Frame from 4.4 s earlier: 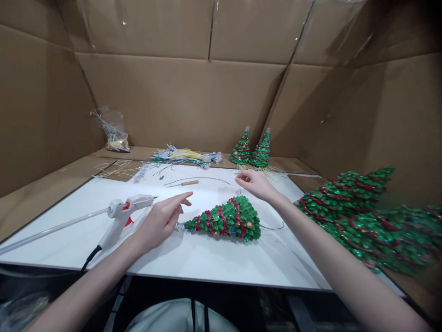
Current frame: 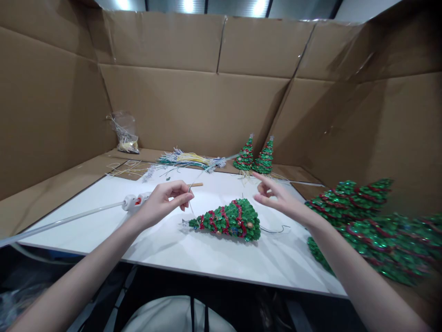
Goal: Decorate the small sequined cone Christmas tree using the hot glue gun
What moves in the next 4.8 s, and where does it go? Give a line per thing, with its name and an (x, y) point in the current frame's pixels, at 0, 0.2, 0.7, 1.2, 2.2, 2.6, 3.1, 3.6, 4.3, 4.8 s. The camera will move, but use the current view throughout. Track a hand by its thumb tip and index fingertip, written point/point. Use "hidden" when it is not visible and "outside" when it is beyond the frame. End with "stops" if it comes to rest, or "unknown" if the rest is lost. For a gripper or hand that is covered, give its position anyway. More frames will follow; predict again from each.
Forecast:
long thin green wire: (189, 201) (177, 197) (141, 207) (133, 213) (134, 218) (134, 213) (133, 216) (136, 216) (138, 221) (136, 221)
left hand: (193, 195)/(191, 200) (193, 198)/(191, 201) (193, 207)/(190, 209) (193, 215)/(189, 216) (189, 230)/(192, 232) (189, 225)/(185, 227) (188, 227)/(190, 228) (187, 228)/(190, 231) (193, 230)/(195, 233) (190, 224)/(192, 230)
right hand: (254, 194)/(249, 174) (247, 215)/(238, 203) (254, 236)/(241, 202) (252, 243)/(242, 203) (246, 231)/(231, 196) (245, 239)/(241, 199) (248, 233)/(248, 205) (245, 210)/(246, 201) (243, 208)/(233, 190) (246, 220)/(242, 197)

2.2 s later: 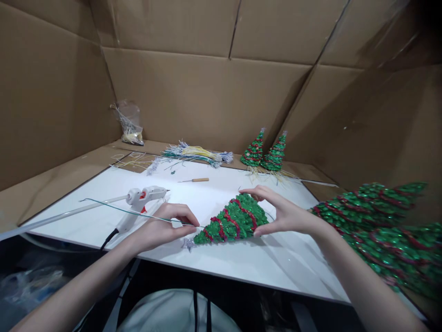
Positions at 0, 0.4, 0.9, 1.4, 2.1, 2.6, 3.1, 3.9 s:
left hand: (195, 228)/(198, 230) (195, 223)/(191, 225) (193, 224)/(196, 226) (193, 226)/(196, 229) (199, 228)/(201, 231) (196, 222)/(198, 228) (192, 219)/(196, 226) (195, 212)/(200, 217)
right hand: (255, 232)/(240, 194) (254, 239)/(252, 198) (257, 233)/(259, 205) (256, 210)/(257, 200) (253, 207)/(243, 187) (255, 219)/(252, 195) (265, 215)/(259, 201) (263, 224)/(259, 220)

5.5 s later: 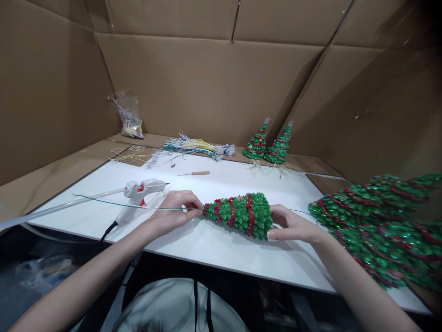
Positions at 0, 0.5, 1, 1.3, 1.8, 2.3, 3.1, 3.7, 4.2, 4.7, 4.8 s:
long thin green wire: (135, 207) (134, 207) (135, 209) (133, 210) (138, 221) (137, 231) (141, 239) (150, 244) stops
left hand: (197, 210)/(202, 214) (198, 212)/(201, 214) (196, 213)/(201, 215) (196, 209)/(200, 210) (202, 209)/(206, 213) (201, 208)/(205, 208) (198, 204)/(198, 206) (197, 204)/(196, 207) (195, 204)/(195, 207) (203, 205)/(201, 208) (203, 206)/(203, 209)
right hand: (267, 238)/(260, 229) (268, 245)/(263, 232) (264, 232)/(244, 219) (265, 226)/(247, 216) (265, 223)/(250, 218) (263, 221)/(250, 217) (262, 220)/(257, 223) (262, 220)/(250, 216) (261, 220)/(253, 217) (262, 224)/(255, 221) (262, 224)/(254, 221)

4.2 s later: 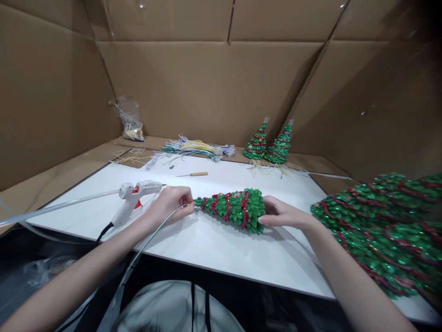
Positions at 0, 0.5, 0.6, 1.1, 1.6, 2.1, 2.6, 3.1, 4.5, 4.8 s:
long thin green wire: (144, 246) (146, 247) (147, 246) (151, 242) (146, 237) (146, 235) (139, 228) (149, 239) (152, 240) (160, 244)
left hand: (191, 205)/(190, 208) (199, 206)/(196, 210) (198, 207)/(198, 210) (199, 203)/(199, 203) (196, 200)/(195, 203) (198, 199)/(193, 203) (191, 198)/(187, 203) (199, 201)/(197, 204) (198, 210)/(202, 199) (191, 201)/(195, 201)
right hand: (256, 221)/(250, 218) (257, 226)/(252, 223) (257, 226)/(250, 223) (257, 223)/(249, 219) (257, 221)/(242, 212) (258, 221)/(239, 208) stops

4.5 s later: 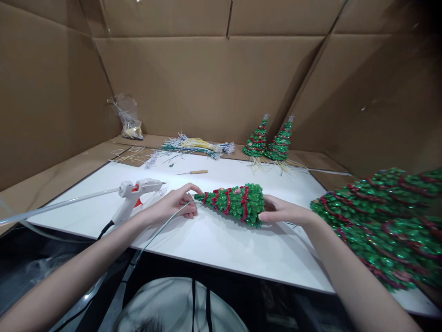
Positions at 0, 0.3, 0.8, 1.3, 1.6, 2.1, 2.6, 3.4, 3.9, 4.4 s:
long thin green wire: (152, 238) (160, 242) (149, 237) (149, 237) (140, 236) hidden hidden (142, 235) (150, 234) (148, 232)
left hand: (198, 208)/(202, 197) (191, 198)/(195, 199) (196, 201)/(195, 205) (197, 207)/(196, 201) (192, 202)/(190, 203) (193, 199)/(191, 202) (198, 202)/(196, 200) (192, 203)/(192, 201) (197, 201)/(196, 202) (199, 200)/(200, 203)

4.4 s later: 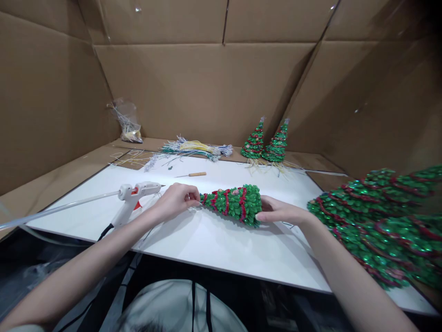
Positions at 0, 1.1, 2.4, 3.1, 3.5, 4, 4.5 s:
long thin green wire: (148, 234) hidden (161, 195) (160, 196) hidden hidden hidden
left hand: (197, 202)/(198, 204) (196, 201)/(197, 204) (201, 202)/(205, 198) (197, 201)/(204, 198) (191, 204)/(196, 197) (190, 198)/(196, 195) (197, 198)/(202, 194)
right hand: (254, 216)/(236, 205) (254, 217)/(235, 204) (253, 216)/(234, 202) (253, 216)/(234, 201) (254, 217)/(234, 203) (265, 200)/(268, 204) (258, 190)/(251, 189)

